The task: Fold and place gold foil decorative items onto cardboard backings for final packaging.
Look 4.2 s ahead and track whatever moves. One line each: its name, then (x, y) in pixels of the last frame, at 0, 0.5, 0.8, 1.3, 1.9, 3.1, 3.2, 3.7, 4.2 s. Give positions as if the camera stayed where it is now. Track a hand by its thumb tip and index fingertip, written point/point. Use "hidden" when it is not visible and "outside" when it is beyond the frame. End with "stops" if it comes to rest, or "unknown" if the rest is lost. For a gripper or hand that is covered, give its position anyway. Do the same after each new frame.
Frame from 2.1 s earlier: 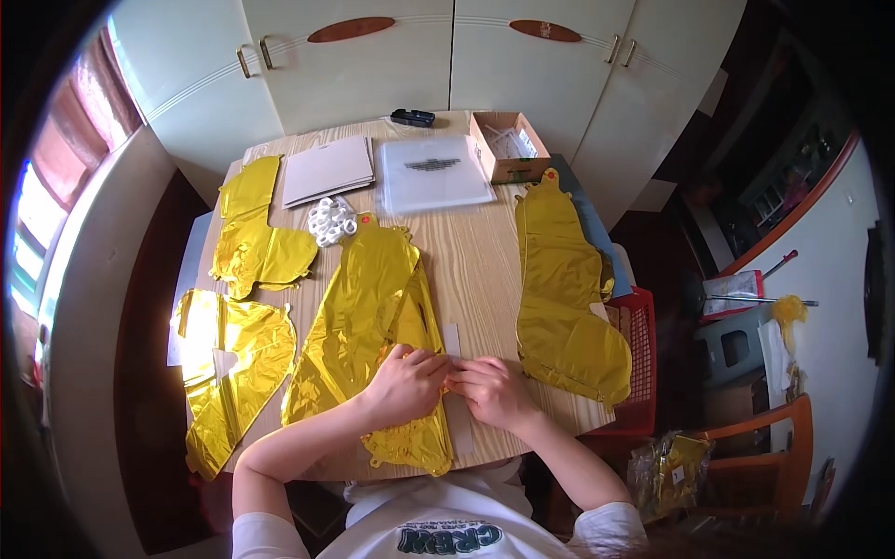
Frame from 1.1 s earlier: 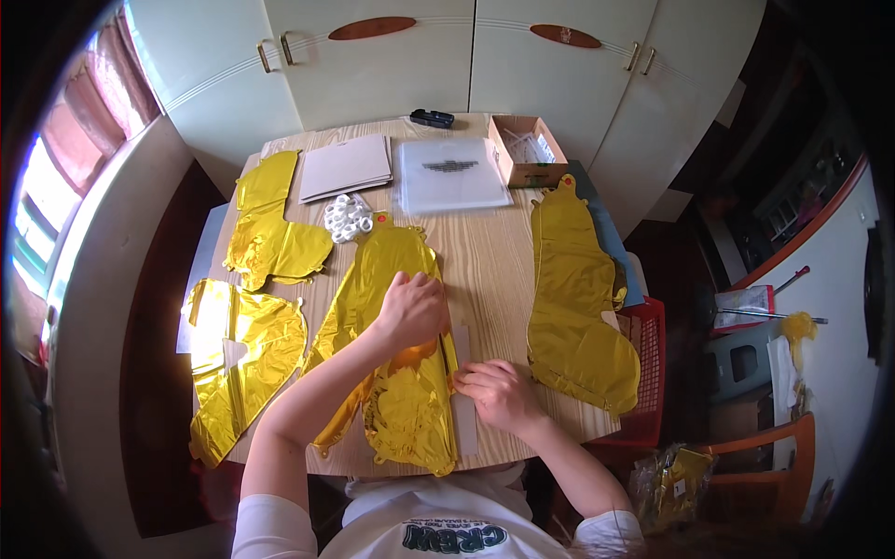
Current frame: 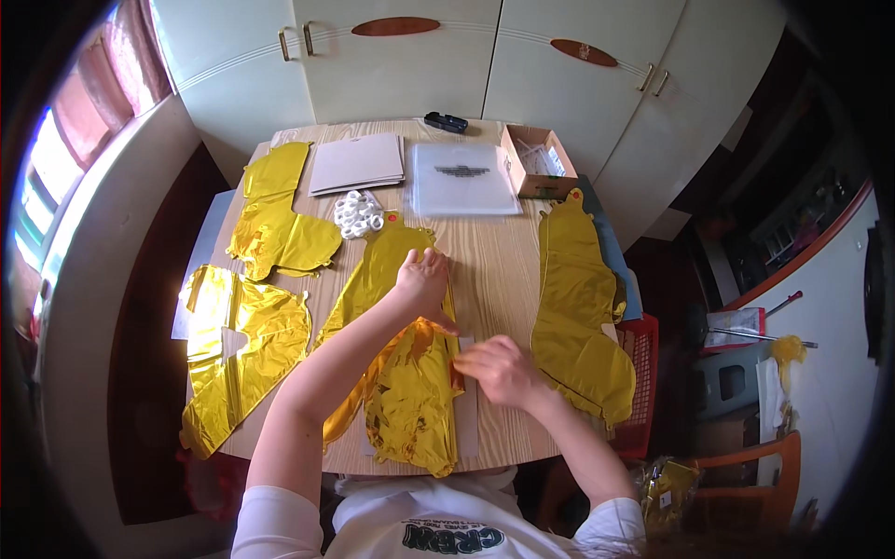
left hand: (448, 337)/(436, 263) (449, 337)/(436, 265) (450, 336)/(437, 263) (370, 371)/(360, 310) (375, 394)/(379, 325) (396, 365)/(392, 304) stops
right hand: (477, 369)/(460, 366) (484, 382)/(464, 379) (488, 392)/(468, 392) (452, 346)/(451, 320) (451, 344)/(455, 313) (449, 362)/(461, 318) (447, 363)/(460, 318) (445, 365)/(456, 319) (443, 371)/(447, 325)

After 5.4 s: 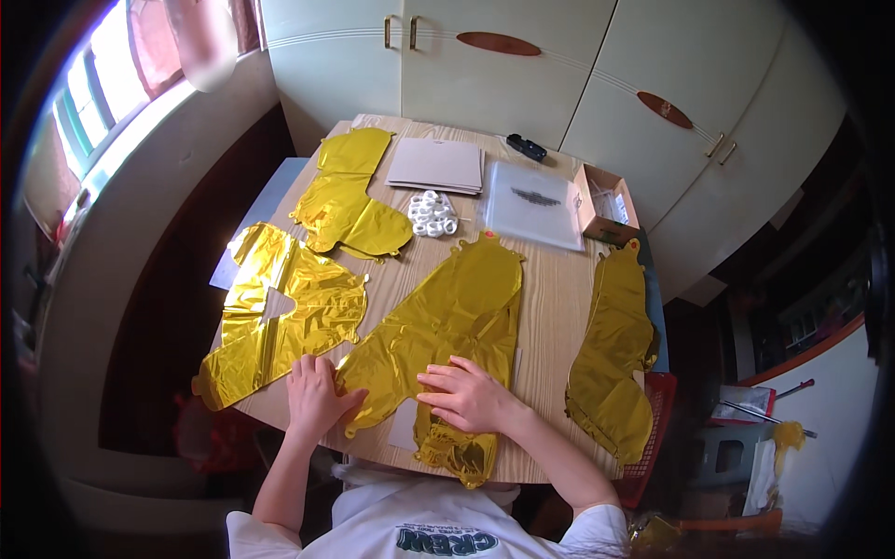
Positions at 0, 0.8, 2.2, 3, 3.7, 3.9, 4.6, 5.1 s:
gold foil balloon: (450, 342) (465, 341) (467, 350) stops
left hand: (358, 393)/(330, 373) (436, 409)/(422, 402) (464, 417)/(449, 413) (442, 362)/(446, 322) (444, 350)/(452, 304) (442, 349)/(452, 297) (446, 344)/(454, 287) (426, 396)/(444, 324)
right hand: (435, 411)/(422, 397) (448, 387)/(443, 372) (453, 298)/(456, 283) (485, 378)/(481, 373) (487, 386)/(481, 384) stops

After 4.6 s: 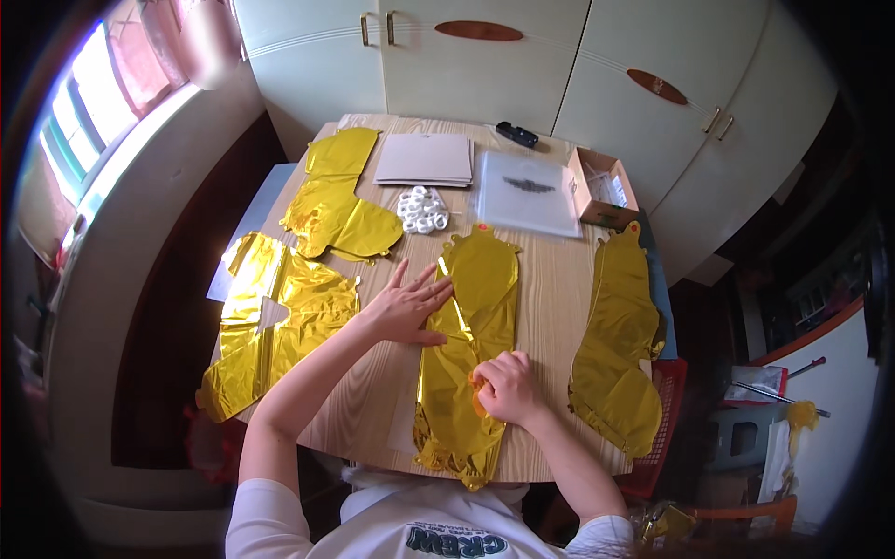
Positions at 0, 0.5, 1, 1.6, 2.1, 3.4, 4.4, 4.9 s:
left hand: (444, 342)/(449, 282) (426, 396)/(440, 321) (420, 408)/(439, 326) (433, 386)/(438, 320) (416, 405)/(435, 322) (440, 389)/(447, 328) (447, 310)/(439, 258) (443, 325)/(440, 257)
right hand: (488, 383)/(481, 380) (487, 383)/(482, 380) (490, 384)/(483, 380) (490, 385)/(485, 382) (491, 385)/(485, 382) (433, 416)/(416, 396) (435, 418)/(415, 396) (435, 435)/(414, 413)

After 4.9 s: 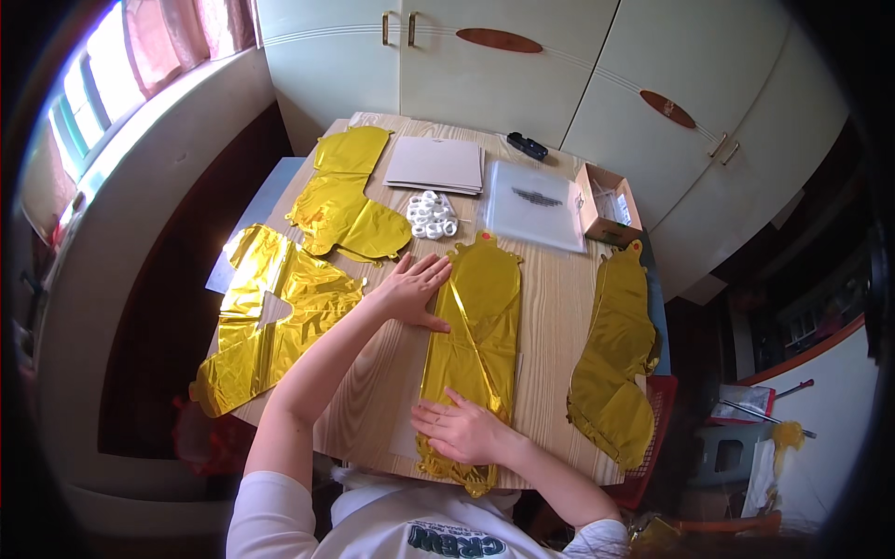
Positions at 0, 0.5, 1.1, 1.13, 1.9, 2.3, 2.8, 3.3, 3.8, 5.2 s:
left hand: (446, 331)/(446, 263) (446, 330)/(449, 264) (442, 339)/(446, 263) (443, 336)/(446, 261) (458, 320)/(456, 276) (473, 443)/(501, 408) (466, 456)/(500, 423) unknown
right hand: (435, 440)/(415, 417) (441, 376)/(429, 354) (432, 433)/(413, 412) (432, 434)/(413, 413) (453, 486)/(444, 459) (474, 484)/(472, 468) stops

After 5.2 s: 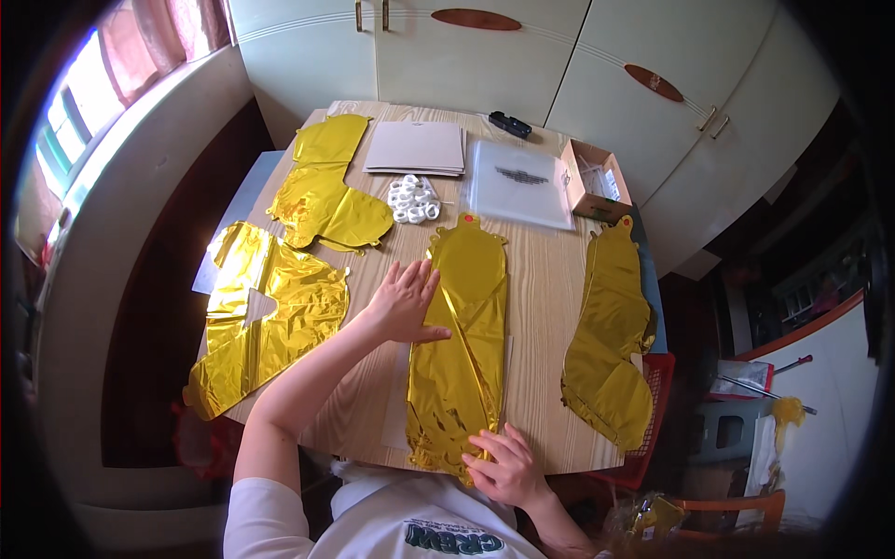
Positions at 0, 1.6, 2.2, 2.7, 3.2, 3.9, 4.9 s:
right hand: (473, 470)/(467, 459) (474, 399)/(472, 366) (476, 398)/(472, 367) (431, 374)/(423, 345) (425, 400)/(408, 383) (423, 425)/(399, 409) (498, 264)/(495, 249)

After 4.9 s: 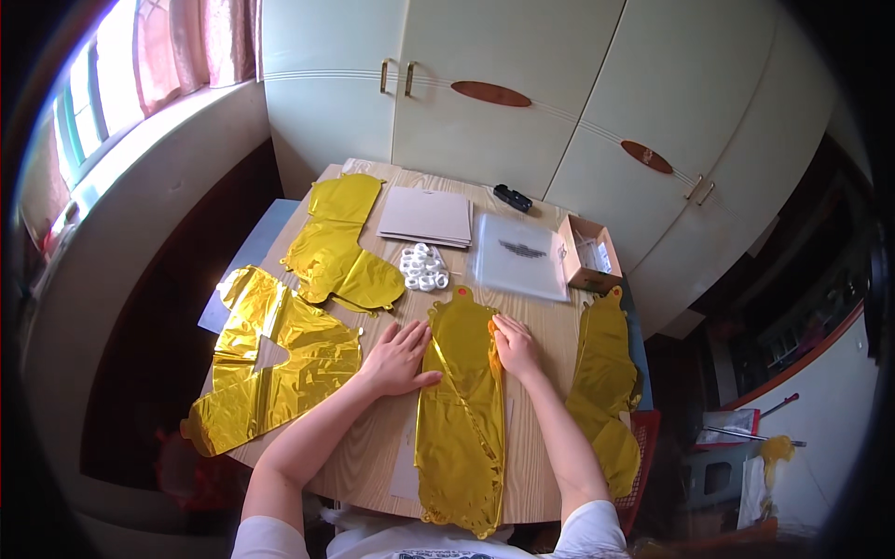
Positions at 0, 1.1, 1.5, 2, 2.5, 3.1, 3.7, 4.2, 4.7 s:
gold foil balloon: (460, 401) (467, 388) (469, 382) (470, 384) (470, 386) (471, 387) (473, 398) (481, 443) (481, 443)
grey cardboard backing sheet: (427, 215) (423, 213) (425, 215) (425, 215) (425, 215) (426, 213) (438, 214) (476, 357) (465, 388)
left hand: (439, 377)/(425, 327) (388, 236)/(385, 222) (385, 236)/(389, 224) (382, 231)/(378, 230) (381, 234)/(382, 231) (375, 229)/(374, 232) (398, 211)/(397, 207) (398, 398)/(404, 393) (408, 420)/(419, 406)

